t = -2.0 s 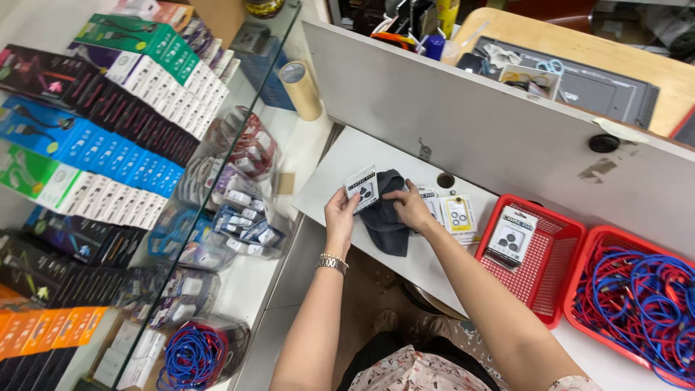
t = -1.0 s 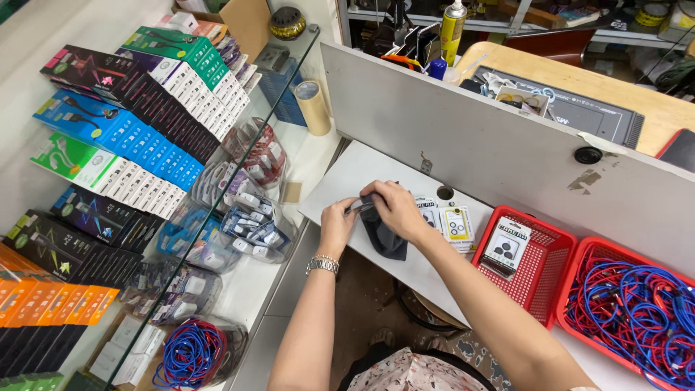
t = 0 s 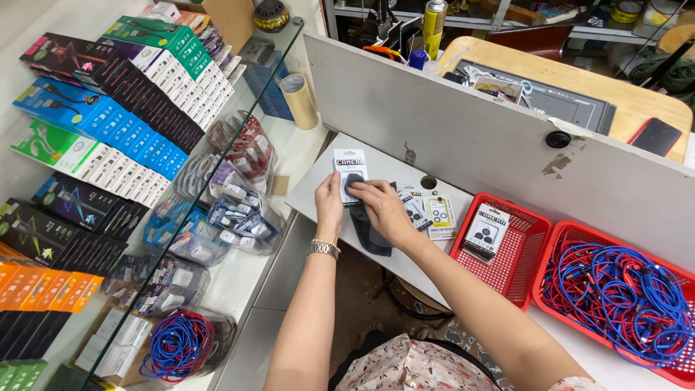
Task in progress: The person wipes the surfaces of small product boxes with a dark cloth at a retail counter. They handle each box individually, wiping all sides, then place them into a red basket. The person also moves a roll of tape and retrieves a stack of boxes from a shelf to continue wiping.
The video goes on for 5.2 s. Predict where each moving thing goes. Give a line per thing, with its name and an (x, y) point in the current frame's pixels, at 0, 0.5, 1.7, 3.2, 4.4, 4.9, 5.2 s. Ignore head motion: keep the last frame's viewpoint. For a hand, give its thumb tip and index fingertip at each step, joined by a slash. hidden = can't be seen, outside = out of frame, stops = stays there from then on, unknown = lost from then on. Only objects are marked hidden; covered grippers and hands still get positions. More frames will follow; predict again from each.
dark grey cloth: (369, 226) (375, 222) (385, 221) (385, 223) (382, 236) (390, 223) (383, 224)
white camera lens protector box: (351, 176) (365, 181) (365, 183) (376, 179) (363, 174) (376, 187) (363, 186)
left hand: (339, 175)/(350, 176) (350, 176)/(356, 177) (342, 181)/(354, 183) (365, 179)/(359, 174) (373, 166)/(357, 167) (385, 202)/(371, 166) (376, 197)/(355, 167)
right hand: (368, 205)/(354, 189) (384, 192)/(371, 175) (388, 179)/(386, 162) (392, 183)/(392, 175) (379, 194)/(373, 187) (390, 182)/(390, 172) (379, 188)/(378, 176)

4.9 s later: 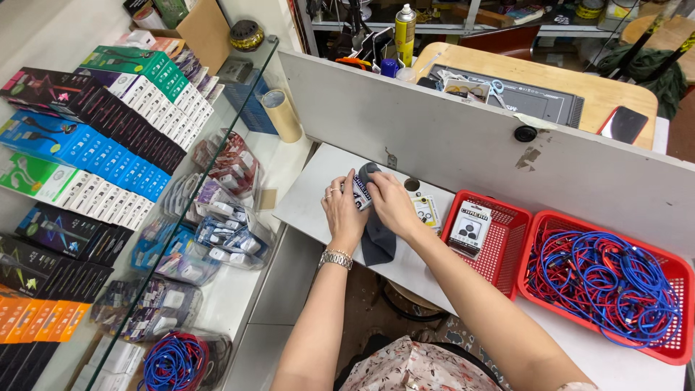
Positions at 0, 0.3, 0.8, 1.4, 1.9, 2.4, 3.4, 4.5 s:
dark grey cloth: (377, 226) (370, 227) (379, 223) (375, 211) (375, 211) (375, 211) (374, 211) (380, 186)
white camera lens protector box: (359, 191) (347, 191) (365, 202) (477, 220) stops
small stack of white camera lens boxes: (403, 213) (403, 213) (403, 213) (403, 213) (411, 213) (424, 201) (333, 193) (365, 185)
left hand: (369, 205)/(352, 170) (359, 201)/(337, 173) (361, 191)/(363, 191) (448, 212)/(446, 209) (426, 242)/(414, 206) (429, 219)/(425, 180) (327, 196)/(327, 188) (353, 182)/(363, 181)
right hand: (371, 184)/(370, 175) (360, 191)/(359, 180) (382, 202)/(387, 191) (478, 231)/(489, 228) (452, 210)/(462, 197) (434, 208)/(441, 203) (381, 185)/(390, 180) (370, 166)/(378, 150)

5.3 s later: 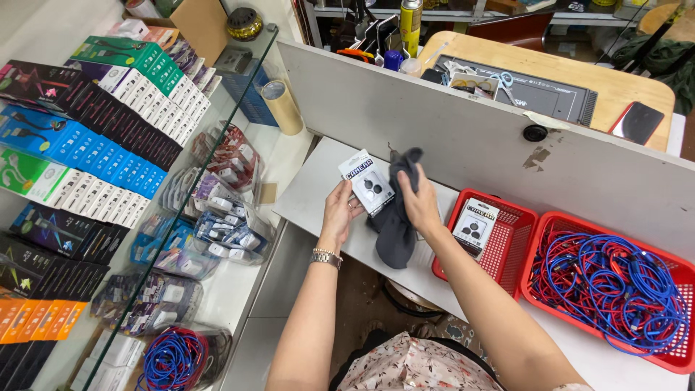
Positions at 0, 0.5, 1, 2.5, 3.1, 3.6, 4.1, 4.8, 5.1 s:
dark grey cloth: (397, 213) (391, 211) (388, 221) (382, 209) (394, 199) (392, 199) (371, 193) (395, 209) (363, 191)
small stack of white camera lens boxes: (367, 182) (369, 180) (376, 170) (369, 195) (373, 185) (380, 191) (369, 188) (355, 184) (353, 186)
left hand: (348, 180)/(360, 178) (350, 179)/(363, 177) (348, 172)/(364, 167) (376, 196)/(373, 188) (380, 197)/(378, 184) (383, 204)/(383, 187) (332, 170)/(358, 165) (324, 166)/(343, 155) (337, 171)/(360, 165)
right hand: (392, 174)/(401, 161) (390, 166)/(394, 157) (388, 182)/(384, 182) (374, 177)/(380, 152) (400, 159)/(403, 144) (397, 156)/(402, 156) (351, 216)/(346, 184) (391, 199)/(395, 183) (356, 193)/(351, 166)

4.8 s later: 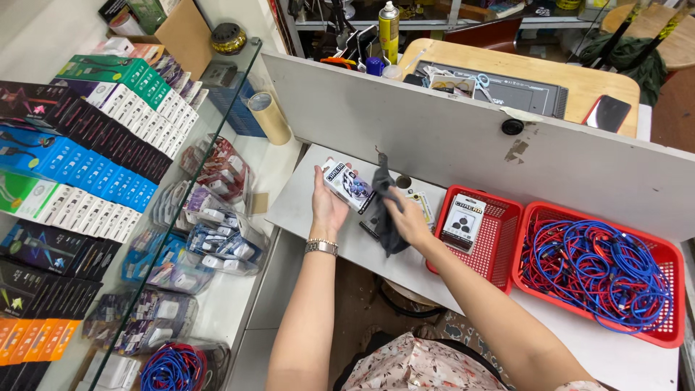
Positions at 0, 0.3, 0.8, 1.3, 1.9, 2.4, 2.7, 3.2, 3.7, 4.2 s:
dark grey cloth: (388, 209) (356, 192) (384, 218) (373, 216) (380, 212) (392, 223) (430, 248) (457, 255) (424, 246) (411, 234)
small stack of white camera lens boxes: (347, 185) (346, 187) (344, 191) (346, 198) (368, 216) (371, 191) (446, 196) (472, 218) stops
small stack of white camera lens boxes: hidden hidden hidden hidden hidden hidden (383, 218) (383, 218) (392, 215) (410, 194)
left hand: (317, 168)/(336, 158) (330, 173)/(352, 167) (303, 181)/(329, 175) (312, 193)/(340, 181) (361, 176)/(358, 169) (365, 168)/(366, 173) (433, 203)/(428, 191) (453, 220)/(443, 209) (391, 241)/(375, 209) (409, 209)/(408, 187)
right hand: (384, 198)/(387, 183) (349, 193)/(344, 166) (393, 201)/(395, 187) (377, 206)/(373, 191) (376, 200)/(372, 183) (390, 205)/(396, 193) (449, 209)/(454, 209) (493, 224)/(490, 224) (446, 207)/(439, 209) (419, 179)/(415, 172)

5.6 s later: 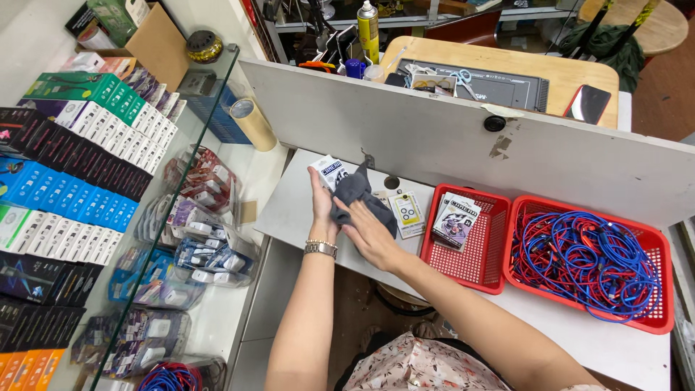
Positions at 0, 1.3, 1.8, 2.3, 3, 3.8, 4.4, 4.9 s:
dark grey cloth: (362, 202) (385, 207) (384, 214) (378, 216) (375, 222) (368, 202) (365, 225) (365, 216)
small stack of white camera lens boxes: (333, 177) (358, 213) (358, 216) (352, 191) (349, 199) (346, 190) (331, 190) (334, 193)
left hand: (309, 167)/(349, 166) (332, 193)/(362, 195) (327, 184)/(344, 183) (333, 178)/(329, 182) (324, 183)/(355, 180) (325, 177)/(354, 170) (297, 180)/(328, 166) (303, 176)/(339, 170)
right hand: (345, 223)/(338, 194) (398, 173)/(390, 175) (369, 189)/(358, 177) (367, 189)/(372, 173) (374, 204)/(379, 199) (368, 197)/(365, 188) (378, 224)/(367, 209) (375, 211)/(364, 203)

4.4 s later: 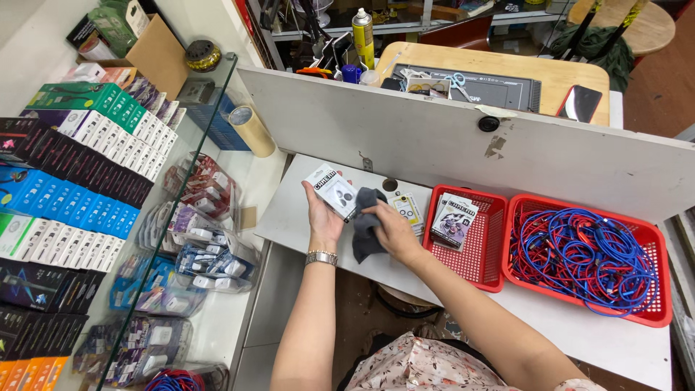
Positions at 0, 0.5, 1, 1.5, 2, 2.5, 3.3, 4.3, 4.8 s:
dark grey cloth: (367, 225) (367, 216) (369, 232) (364, 205) (366, 219) (385, 222) (411, 224) (429, 220) (401, 233)
small stack of white camera lens boxes: (333, 191) (336, 194) (333, 198) (341, 188) (335, 196) (367, 191) (409, 178) (465, 211) (465, 211)
left hand: (301, 182)/(331, 169) (307, 178)/(342, 172) (301, 188)/(331, 176) (320, 179)/(349, 177) (313, 175)/(338, 172) (353, 186)/(359, 182) (394, 174)/(390, 167) (414, 227)/(413, 225) (370, 217)/(368, 224)
right hand: (380, 224)/(369, 209) (376, 212)/(366, 203) (378, 222)/(372, 210) (362, 223)/(351, 209) (371, 213)/(364, 203) (392, 196)/(392, 186) (444, 211)/(437, 212) (454, 201)/(455, 198) (420, 213)/(431, 206)

